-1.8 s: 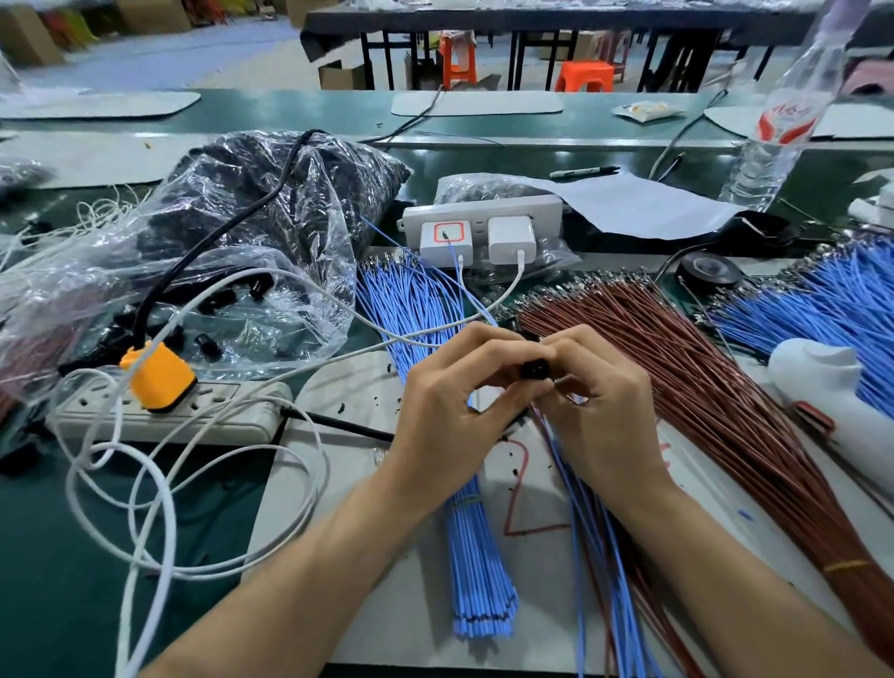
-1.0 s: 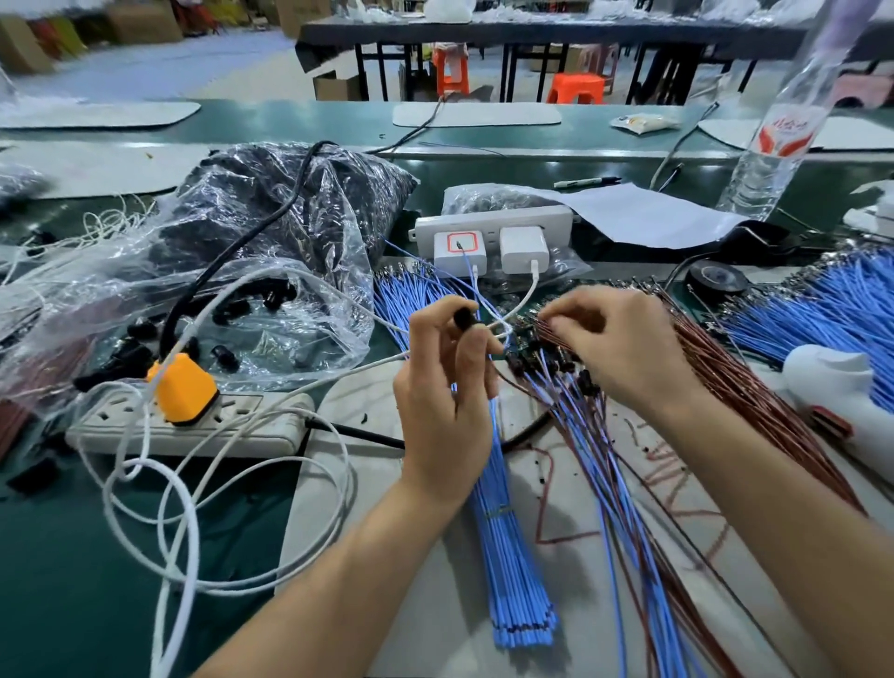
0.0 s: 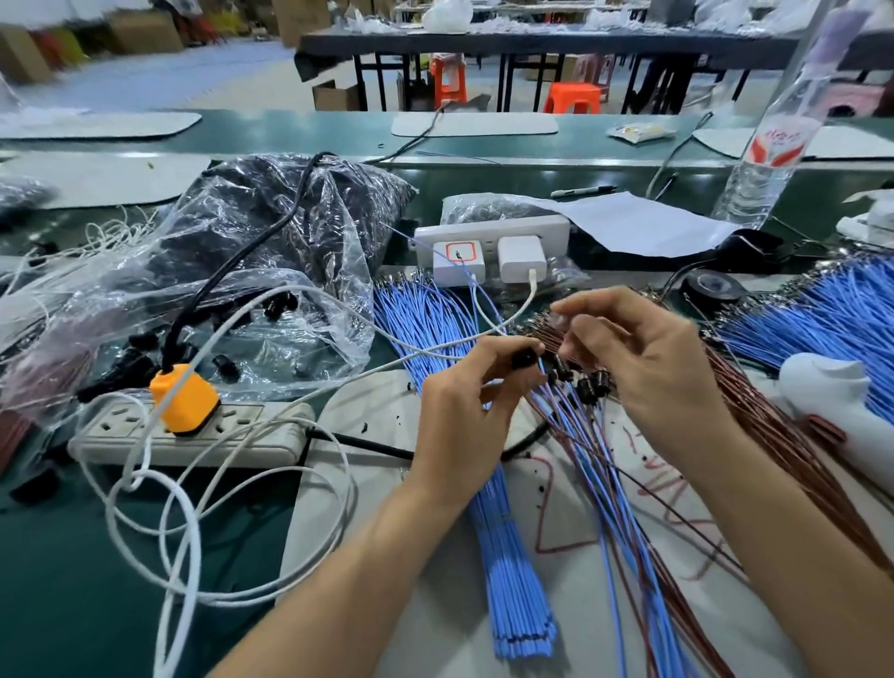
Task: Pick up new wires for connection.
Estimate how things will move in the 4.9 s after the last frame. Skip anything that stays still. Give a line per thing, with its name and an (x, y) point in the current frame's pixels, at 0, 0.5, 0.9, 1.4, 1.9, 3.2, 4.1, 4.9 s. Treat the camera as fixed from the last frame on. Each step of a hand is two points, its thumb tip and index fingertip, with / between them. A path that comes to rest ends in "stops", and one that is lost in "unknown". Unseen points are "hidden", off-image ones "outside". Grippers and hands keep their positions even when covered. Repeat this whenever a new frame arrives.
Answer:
black connector with blue wire: (524, 358) (530, 365) (539, 382) (550, 392) (551, 394) (543, 385) (556, 393) (553, 393)
brown wire: (643, 489) (642, 480) (637, 459) (646, 466) stops
left hand: (532, 371)/(536, 347) (541, 377)/(545, 350) (554, 390)/(549, 362) (566, 402)/(559, 382) (566, 403)/(560, 379) (559, 392)/(561, 372) (577, 407)/(562, 390) (567, 402)/(558, 394)
right hand: (567, 319)/(553, 312) (561, 357)/(553, 350) (568, 369)/(556, 364) (580, 376)/(564, 380) (577, 380)/(571, 388) (562, 384)/(567, 377) (579, 386)/(589, 395) (579, 401)/(582, 394)

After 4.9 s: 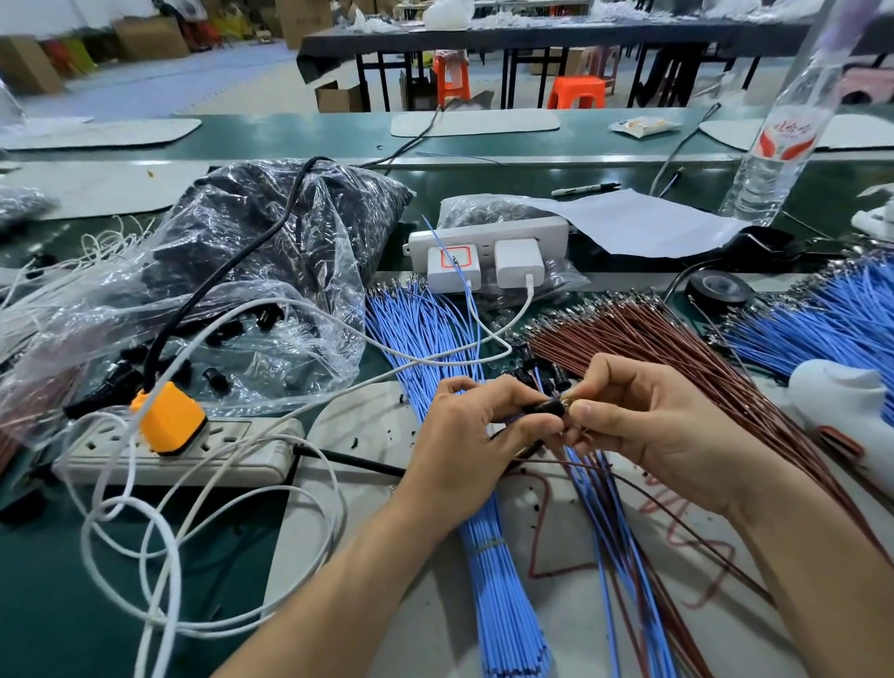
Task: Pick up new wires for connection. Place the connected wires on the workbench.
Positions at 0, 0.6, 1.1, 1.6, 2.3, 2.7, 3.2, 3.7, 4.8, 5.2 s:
black connector with blue wire: (548, 408) (551, 410) (548, 414) (545, 402) (550, 397) (551, 398) (797, 272) (581, 372) hidden hidden
brown wire: (643, 491) (644, 493) (643, 491) (684, 530) (649, 515) (629, 506) (655, 340) (616, 507) hidden hidden
left hand: (562, 417)/(554, 408) (573, 423)/(557, 402) (565, 427)/(552, 411) (556, 406)/(560, 394) (553, 400)/(567, 384) (556, 391)/(573, 363) (539, 392)/(579, 365) (358, 437)/(370, 431) (389, 417)/(401, 439) (449, 382)/(478, 385)
right hand: (575, 417)/(579, 409) (572, 395)/(586, 412) (570, 424)/(573, 418) (577, 396)/(556, 398) (579, 387)/(501, 381) (579, 391)/(515, 385) (809, 262)/(794, 243) (567, 381)/(563, 346) (479, 457)/(477, 428) (476, 454)/(490, 430)

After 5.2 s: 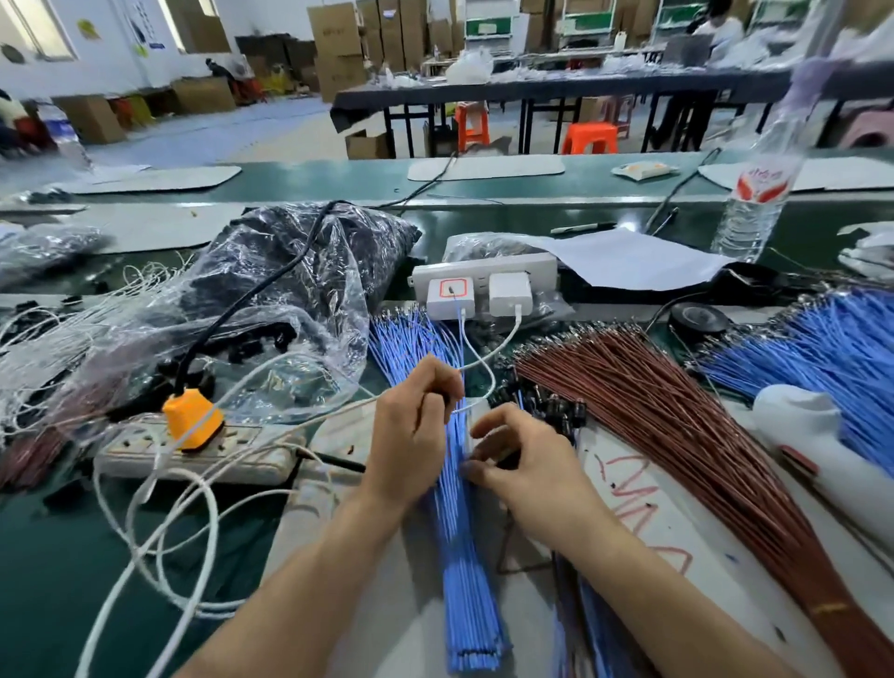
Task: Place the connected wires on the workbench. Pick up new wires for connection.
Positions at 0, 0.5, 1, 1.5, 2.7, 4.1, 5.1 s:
black connector: hidden hidden hidden hidden (494, 409) (481, 395) (490, 401)
blue wire: hidden hidden (470, 476) (591, 359) (614, 367) (655, 394) (650, 460)
left hand: (434, 395)/(458, 397) (436, 396)/(461, 400) (430, 397)/(455, 401) (458, 415)/(482, 424) (487, 414)/(522, 367) (485, 401)/(493, 380) (500, 405)/(501, 384)
right hand: (458, 462)/(470, 439) (465, 459)/(476, 423) (468, 445)/(477, 439) (595, 348)/(613, 346) (662, 328)/(624, 350) (578, 367)/(550, 342) (516, 399)/(495, 399)

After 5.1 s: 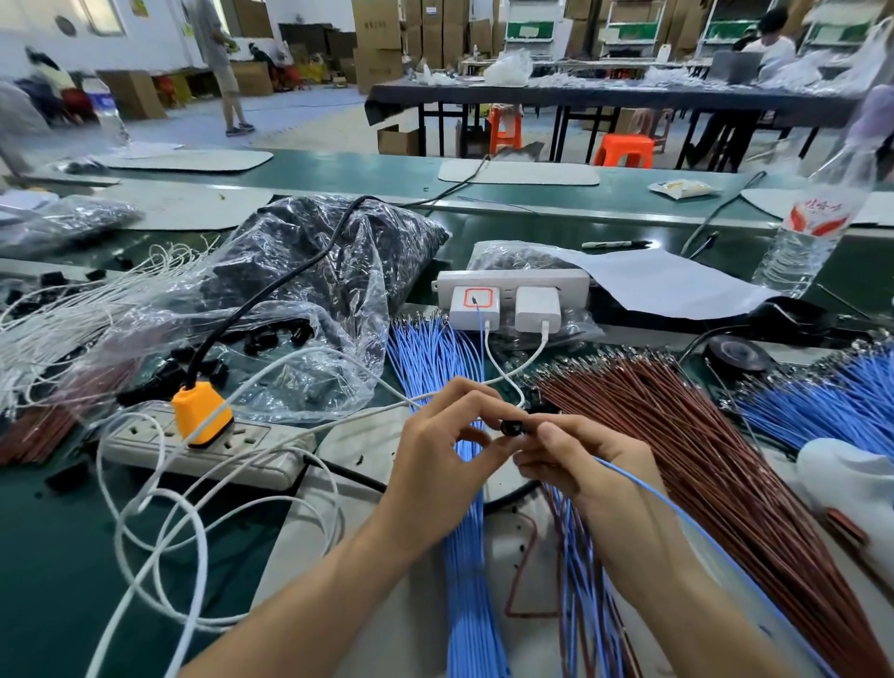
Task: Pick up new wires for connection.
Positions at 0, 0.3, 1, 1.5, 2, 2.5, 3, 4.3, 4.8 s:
black connector: (511, 426) (516, 431) (521, 445) (507, 429) (511, 432) (509, 426) (522, 440) (696, 407) (552, 418)
blue wire: (684, 514) (670, 500) (644, 522) (677, 507) (686, 428) (690, 416) (683, 471) (560, 372) (329, 453)
left hand: (521, 432)/(525, 411) (525, 437)/(529, 415) (538, 458)/(530, 442) (508, 438)/(523, 411) (515, 440)/(524, 413) (514, 436)/(524, 407) (526, 446)/(532, 415) (430, 380)/(431, 355) (508, 441)/(506, 385)
right hand: (539, 427)/(517, 426) (529, 438)/(515, 435) (532, 449)/(545, 464) (552, 403)/(544, 462) (568, 404)/(570, 402) (598, 395)/(592, 388) (546, 420)/(516, 420) (719, 386)/(733, 395) (548, 427)/(552, 412)

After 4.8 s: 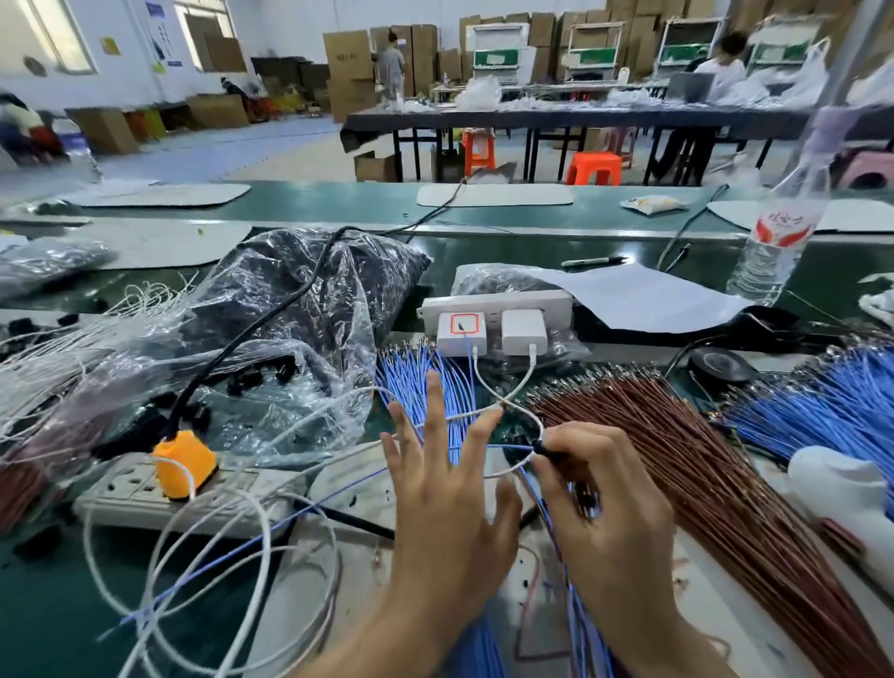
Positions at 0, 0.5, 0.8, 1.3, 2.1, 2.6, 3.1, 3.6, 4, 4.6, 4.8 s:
black connector: (548, 447) (549, 456) (539, 457) (533, 457) (530, 459) (534, 459) (531, 460) (532, 449) (508, 445) (520, 453) (486, 430)
blue wire: (321, 500) (327, 534) (298, 569) (298, 564) (301, 559) (352, 476) (330, 458) (319, 458) (321, 472) (350, 457) (340, 456)
brown wire: hidden hidden hidden hidden hidden hidden hidden hidden (660, 465) (548, 432) (429, 412)
left hand: (505, 473)/(499, 414) (524, 464)/(527, 446) (522, 465)/(532, 457) (513, 462)/(522, 460) (512, 465)/(521, 460) (518, 462)/(531, 460) (519, 461)/(524, 461) (526, 470)/(528, 449) (524, 459)/(526, 437) (539, 463)/(540, 440) (499, 434)/(507, 430)
right hand: (544, 456)/(547, 441) (538, 462)/(545, 446) (528, 467)/(539, 440) (522, 468)/(530, 451) (518, 469)/(528, 454) (525, 469)/(527, 443) (519, 473)/(528, 453) (524, 459)/(536, 449) (630, 458)/(643, 458) (561, 438)/(559, 437) (532, 455)/(530, 440)

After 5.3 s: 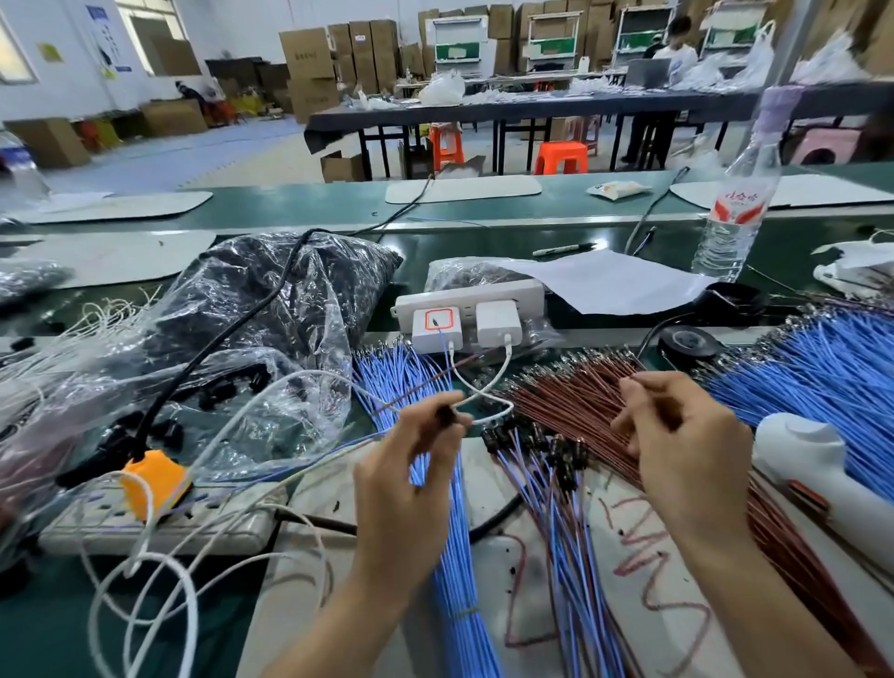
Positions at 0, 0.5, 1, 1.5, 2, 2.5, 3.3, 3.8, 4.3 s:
black connector: (446, 415) (501, 453) (505, 456) (508, 461) (490, 434) (496, 437) (502, 445) (506, 449) (489, 434)
blue wire: (307, 466) (304, 464) (302, 467) (291, 504) (274, 508) (274, 497) (255, 511) (252, 546) (254, 554)
brown wire: (517, 358) (484, 310) (468, 355) (442, 406) (542, 359) (523, 579) (445, 547) (491, 585) (339, 435)
left hand: (462, 423)/(461, 398) (510, 465)/(522, 427) (512, 462)/(522, 426) (516, 467)/(525, 424) (486, 442)/(500, 417) (489, 442)/(502, 420) (502, 449)/(511, 416) (505, 455)/(513, 425) (493, 445)/(488, 424)
right hand: (620, 384)/(612, 392) (588, 392)/(564, 395) (569, 406)/(551, 405) (550, 418)/(534, 420) (589, 396)/(571, 380) (566, 424)/(539, 388) (534, 429)/(507, 409) (523, 435)/(497, 416) (499, 461)/(492, 422)

